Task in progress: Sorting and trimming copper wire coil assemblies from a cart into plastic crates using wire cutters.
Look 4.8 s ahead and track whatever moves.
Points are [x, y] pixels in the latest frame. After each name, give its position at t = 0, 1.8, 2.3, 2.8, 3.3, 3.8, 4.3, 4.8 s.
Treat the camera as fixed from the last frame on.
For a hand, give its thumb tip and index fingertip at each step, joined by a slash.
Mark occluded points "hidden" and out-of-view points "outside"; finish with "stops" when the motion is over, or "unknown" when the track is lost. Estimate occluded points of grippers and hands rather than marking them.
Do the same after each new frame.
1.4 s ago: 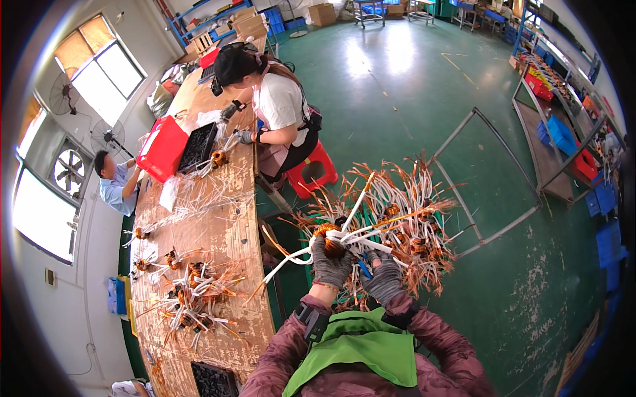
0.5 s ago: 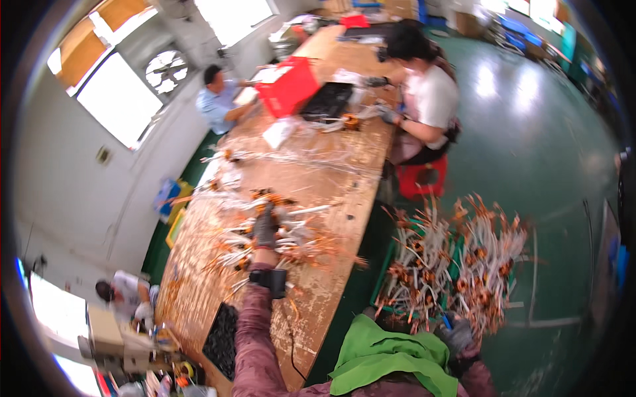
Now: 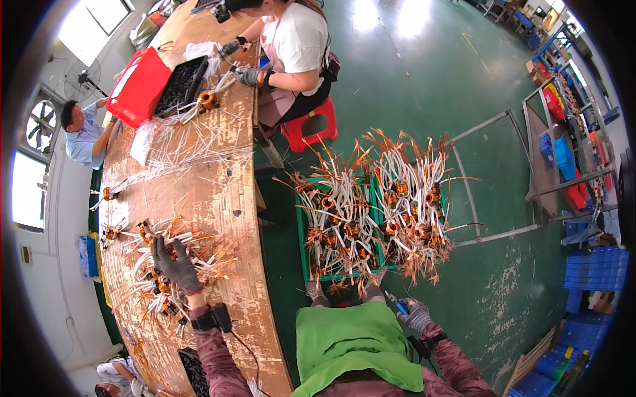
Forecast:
blue-handled wire cutters: [399, 307] [428, 307] [429, 304] [430, 300] [430, 276] [410, 273] [407, 280] [406, 282]
copper coil with white leads: hidden [373, 311] [375, 312] [376, 303] [352, 284] [332, 243] [359, 254] [358, 254]
left hand: [177, 241]/[162, 237] [373, 324]/[380, 296] [375, 327]/[384, 296] [375, 321]/[384, 288] [361, 308]/[360, 265] [307, 245]/[325, 233] [338, 258]/[356, 245] [339, 259]/[354, 244]
right hand: [397, 315]/[400, 303] [421, 309]/[417, 289] [434, 297]/[426, 289] [425, 301]/[422, 282] [430, 282]/[428, 268] [409, 275]/[413, 253] [406, 280]/[404, 256] [407, 283]/[407, 262]

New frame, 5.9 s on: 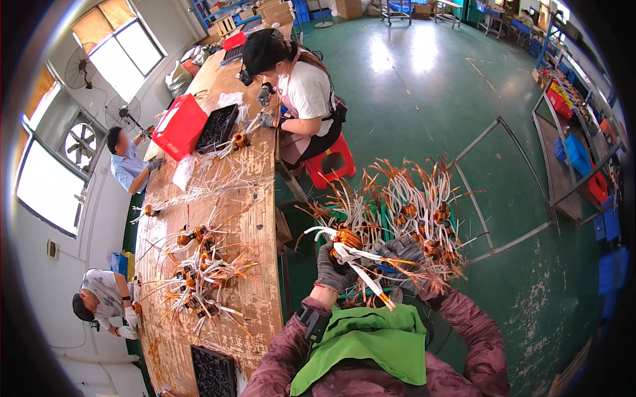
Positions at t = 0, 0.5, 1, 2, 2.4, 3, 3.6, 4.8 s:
blue-handled wire cutters: [382, 266] [392, 277] [401, 287] [445, 359] [442, 345] [405, 303] [390, 291] [421, 265]
copper coil with white leads: [346, 242] [349, 245] [183, 249] hidden hidden hidden hidden hidden
copper coil with white leads: hidden hidden hidden [376, 272] [378, 270] [350, 298] [340, 285] [324, 264]
left hand: [331, 241]/[347, 237] [335, 240]/[345, 237] [183, 251]/[186, 250] [381, 275]/[370, 273] [387, 271]/[376, 272] [352, 305]/[347, 294] [340, 299]/[338, 275] [332, 278]/[329, 255]
right hand: [387, 262]/[379, 250] [381, 279]/[381, 267] [400, 292]/[402, 281] [434, 362]/[439, 358] [436, 347]/[440, 345] [406, 307]/[409, 296] [387, 296]/[377, 280] [417, 273]/[416, 258]

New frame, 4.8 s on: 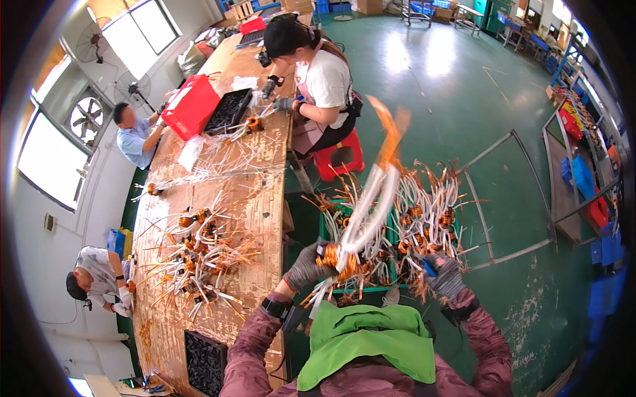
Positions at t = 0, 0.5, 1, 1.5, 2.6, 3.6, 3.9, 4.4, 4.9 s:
blue-handled wire cutters: [427, 267] [395, 254] [395, 261] [397, 265] [403, 277] [406, 308] [418, 336] [433, 364] [427, 354]
copper coil with white leads: [333, 258] [332, 222] [355, 244] [357, 247] [360, 250] hidden hidden hidden hidden
left hand: [340, 273]/[339, 249] [310, 222]/[333, 224] [335, 243]/[353, 241] [340, 247]/[357, 247] [343, 248]/[358, 250] [274, 230]/[269, 224] [359, 257]/[356, 254] [357, 257]/[347, 259] [349, 264]/[333, 265]
right hand: [423, 274]/[424, 260] [394, 260]/[396, 234] [398, 261]/[396, 239] [401, 268]/[398, 248] [401, 286]/[399, 275] [399, 318]/[408, 309] [412, 343]/[418, 340] [424, 372]/[428, 370] [421, 361]/[425, 354]

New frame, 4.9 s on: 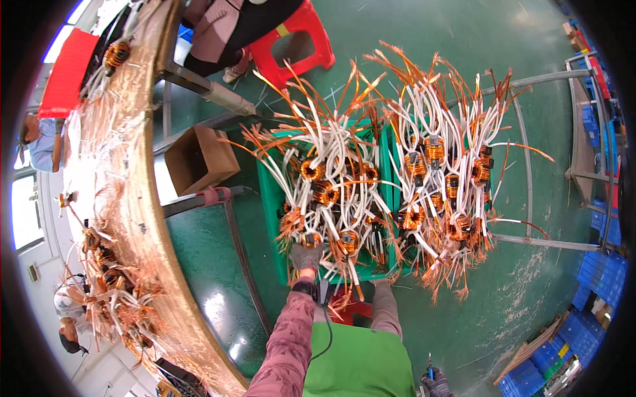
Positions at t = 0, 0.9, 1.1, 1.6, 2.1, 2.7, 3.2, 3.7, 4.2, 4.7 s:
blue-handled wire cutters: [430, 371] outside outside outside outside outside outside outside outside outside
copper coil with white leads: [309, 240] outside outside outside outside outside outside hidden outside outside
left hand: [322, 245]/[299, 245] outside outside outside outside outside outside unknown
right hand: [423, 381]/[428, 370] outside outside outside outside outside outside outside outside outside

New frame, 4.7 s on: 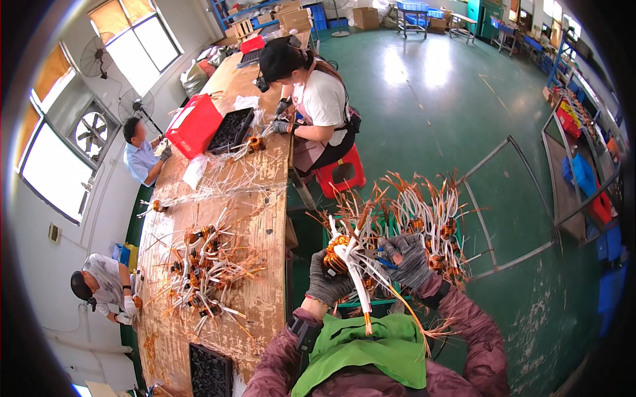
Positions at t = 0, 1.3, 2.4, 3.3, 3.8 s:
blue-handled wire cutters: [383, 261] [390, 271] [385, 274] hidden hidden
copper coil with white leads: [340, 254] [337, 243] [340, 254] [346, 262] [197, 243]
left hand: [325, 250]/[345, 246] [321, 244]/[342, 237] [325, 253]/[346, 247] [333, 263]/[348, 256] [191, 244]/[198, 236]
right hand: [386, 264]/[384, 241] [384, 272]/[386, 263] [389, 264]/[386, 259] [383, 265]/[371, 267] [401, 306]/[403, 298]

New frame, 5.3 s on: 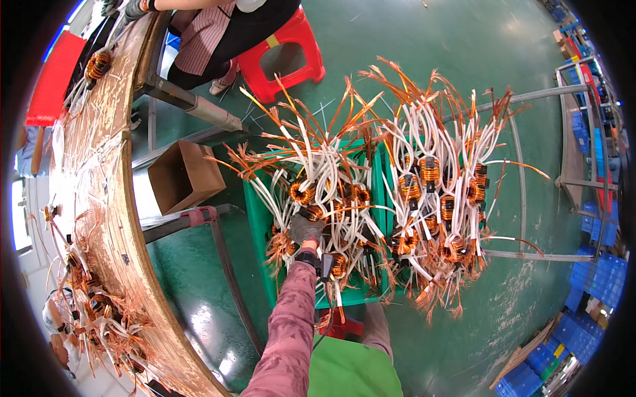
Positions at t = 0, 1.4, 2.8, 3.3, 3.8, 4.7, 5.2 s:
blue-handled wire cutters: hidden hidden outside hidden outside outside [385, 395]
copper coil with white leads: [311, 213] outside hidden hidden outside outside hidden
left hand: [324, 228]/[310, 222] outside unknown
right hand: [420, 377]/[426, 369] outside outside unknown

